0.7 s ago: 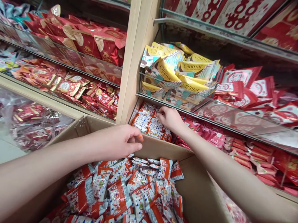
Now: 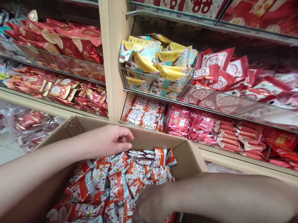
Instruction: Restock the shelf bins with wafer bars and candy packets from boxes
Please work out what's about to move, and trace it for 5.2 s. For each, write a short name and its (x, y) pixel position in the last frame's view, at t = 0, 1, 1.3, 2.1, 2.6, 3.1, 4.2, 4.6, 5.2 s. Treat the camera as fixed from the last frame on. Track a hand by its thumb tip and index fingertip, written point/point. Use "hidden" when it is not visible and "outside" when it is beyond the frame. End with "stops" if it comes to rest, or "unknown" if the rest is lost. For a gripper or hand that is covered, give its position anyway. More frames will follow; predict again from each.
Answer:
red and white candy packet: hidden (131, 142) (134, 141) (132, 147) (143, 110) hidden hidden hidden hidden
red and white candy packet: hidden hidden hidden hidden hidden hidden (123, 160) (125, 147) (128, 123)
left hand: (133, 146)/(132, 143) (138, 127)/(138, 125) (138, 125)/(133, 133) (138, 126)/(128, 136) (131, 124)/(129, 128) (133, 131)/(130, 136) (124, 165)/(128, 156) unknown
right hand: outside (137, 150)/(141, 144) (141, 143)/(148, 145) (137, 147)/(141, 144) (145, 110)/(145, 110) (141, 105)/(140, 103) (136, 190)/(134, 178) (116, 204)/(115, 184) (131, 121)/(134, 127)

